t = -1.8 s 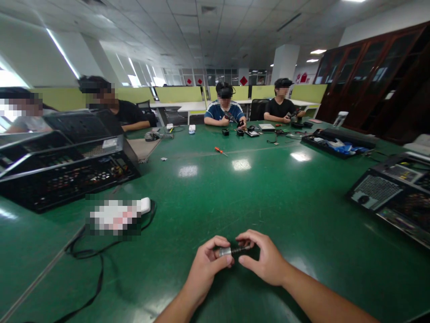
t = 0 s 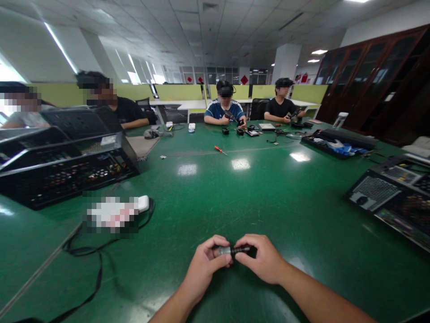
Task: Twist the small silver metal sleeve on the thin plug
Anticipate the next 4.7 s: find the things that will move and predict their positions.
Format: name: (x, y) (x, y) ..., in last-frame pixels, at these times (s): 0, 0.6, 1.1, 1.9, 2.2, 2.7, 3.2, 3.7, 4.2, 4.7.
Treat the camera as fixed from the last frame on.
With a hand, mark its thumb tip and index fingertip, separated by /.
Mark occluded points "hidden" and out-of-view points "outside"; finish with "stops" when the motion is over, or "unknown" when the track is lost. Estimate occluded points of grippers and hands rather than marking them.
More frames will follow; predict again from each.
small dark coiled sleeve: (239, 250) (239, 250) (239, 250) (240, 249) (240, 247) (243, 247) (245, 245) (247, 244) (249, 243) (250, 242)
right hand: (238, 256)/(235, 253) (239, 256)/(235, 254) (240, 256)/(237, 253) (242, 256)/(239, 253) (243, 254)/(240, 252) (245, 253)/(242, 251) (246, 250)/(243, 249) (247, 250)/(244, 248) (249, 249)/(246, 247) (251, 249)/(247, 247)

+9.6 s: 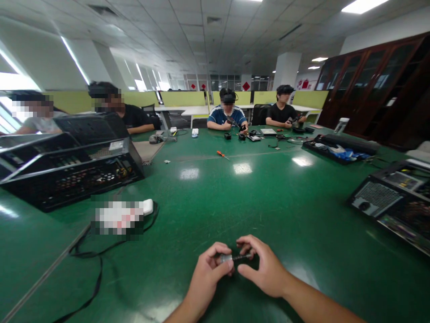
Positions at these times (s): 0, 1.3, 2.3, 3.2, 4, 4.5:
right hand: (244, 268)/(238, 245) (241, 266)/(238, 264) (241, 266)/(239, 263) (243, 265)/(241, 262) (244, 263)/(242, 259) (245, 261)/(243, 259)

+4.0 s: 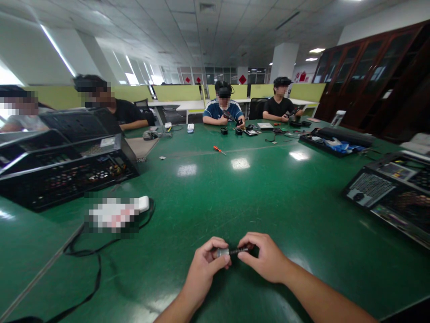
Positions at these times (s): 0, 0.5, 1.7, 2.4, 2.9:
small dark coiled sleeve: (240, 250) (241, 249) (244, 246) (247, 244) (249, 244)
right hand: (241, 256)/(239, 253) (242, 254)/(240, 252) (243, 250)/(241, 248) (245, 250)/(243, 248) (247, 249)/(245, 248)

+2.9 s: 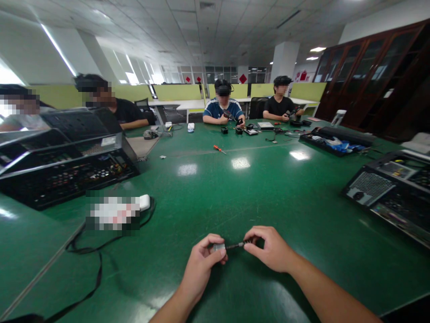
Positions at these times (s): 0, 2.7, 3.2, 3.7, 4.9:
silver metal plug with thin shaft: (222, 248) hidden outside hidden (224, 252)
small dark coiled sleeve: (249, 241) hidden hidden hidden (235, 249)
right hand: (246, 246)/(245, 245) outside/(77, 316) outside/(87, 310) (181, 272)/(182, 249) (235, 255)/(231, 252)

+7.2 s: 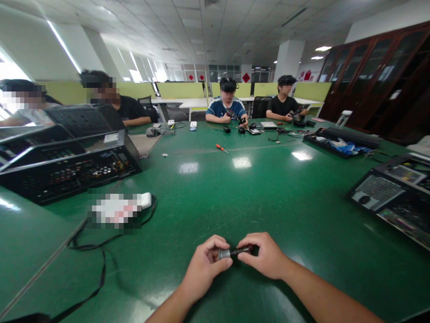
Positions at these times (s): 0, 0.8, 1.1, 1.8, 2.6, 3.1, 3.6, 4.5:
small dark coiled sleeve: (240, 250) (241, 250) (243, 249) (244, 248) (247, 246) (250, 244) (251, 244) (268, 227)
right hand: (240, 257)/(237, 254) (243, 256)/(239, 254) (244, 255)/(240, 253) (245, 254)/(242, 253) (246, 252)/(244, 251) (250, 251)/(246, 249) (251, 250)/(248, 248) (265, 231)/(262, 229)

